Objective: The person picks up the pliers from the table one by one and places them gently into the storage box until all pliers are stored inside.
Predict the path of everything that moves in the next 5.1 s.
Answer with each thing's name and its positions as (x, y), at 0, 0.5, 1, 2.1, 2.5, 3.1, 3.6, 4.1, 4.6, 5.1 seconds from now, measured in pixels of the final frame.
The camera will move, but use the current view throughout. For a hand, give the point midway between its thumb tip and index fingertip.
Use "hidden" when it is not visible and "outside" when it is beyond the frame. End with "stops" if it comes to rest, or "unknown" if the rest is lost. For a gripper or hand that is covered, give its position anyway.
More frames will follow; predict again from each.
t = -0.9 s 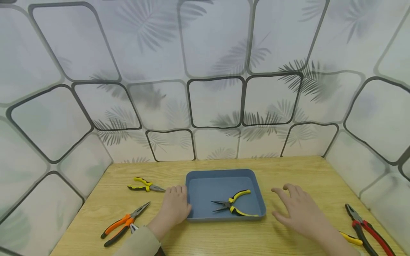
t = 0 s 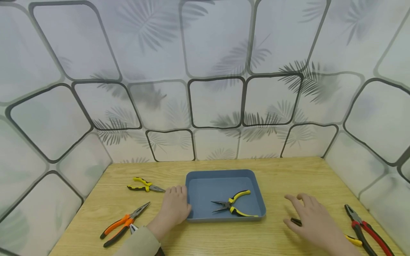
yellow and black combination pliers: (351, 240) (351, 240) (351, 240) (351, 240) (351, 240) (318, 232) (317, 232) (316, 231) stops
right hand: (282, 208) (291, 210) (301, 213) (313, 224) (314, 230) (320, 239) (322, 240) (322, 240) (321, 239) (322, 233)

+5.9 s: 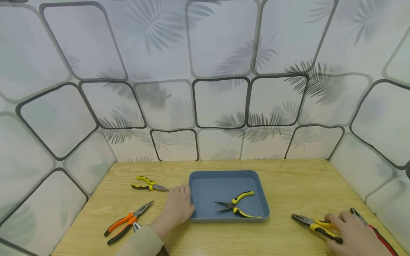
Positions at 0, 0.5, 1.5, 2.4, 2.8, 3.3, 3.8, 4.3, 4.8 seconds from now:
yellow and black combination pliers: (318, 225) (314, 220) (304, 209) (297, 203) (293, 198) (287, 197) (283, 194) (279, 193) (273, 191)
right hand: (324, 230) (319, 225) (307, 213) (301, 207) (297, 204) (291, 201) (287, 198) (282, 196) (278, 194)

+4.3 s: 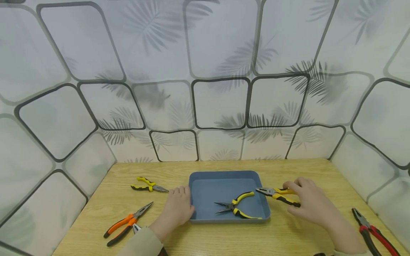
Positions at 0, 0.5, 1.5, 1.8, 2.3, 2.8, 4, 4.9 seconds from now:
yellow and black combination pliers: (280, 194) (274, 193) (265, 191) (262, 191) (257, 192) (253, 194) (245, 195) (239, 197)
right hand: (283, 197) (278, 195) (269, 193) (265, 193) (262, 193) (257, 195) (249, 196) (243, 196)

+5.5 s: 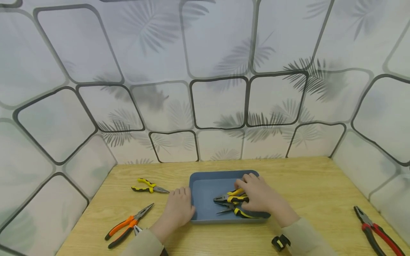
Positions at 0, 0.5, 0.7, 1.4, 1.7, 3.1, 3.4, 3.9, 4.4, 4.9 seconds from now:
right hand: (240, 195) (240, 193) (241, 192) (245, 194) (248, 195) (263, 195) (267, 196) (270, 199) (275, 201) (280, 201)

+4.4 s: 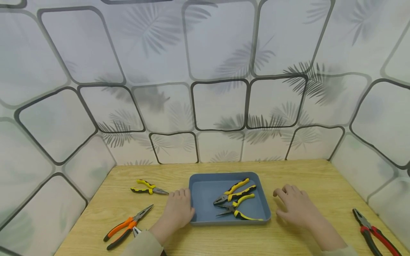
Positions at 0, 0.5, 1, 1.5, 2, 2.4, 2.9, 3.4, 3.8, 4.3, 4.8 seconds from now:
right hand: (275, 203) (280, 203) (286, 202) (289, 202) (293, 203) (299, 203) (305, 204) (312, 207) (315, 207) (321, 209) (331, 212)

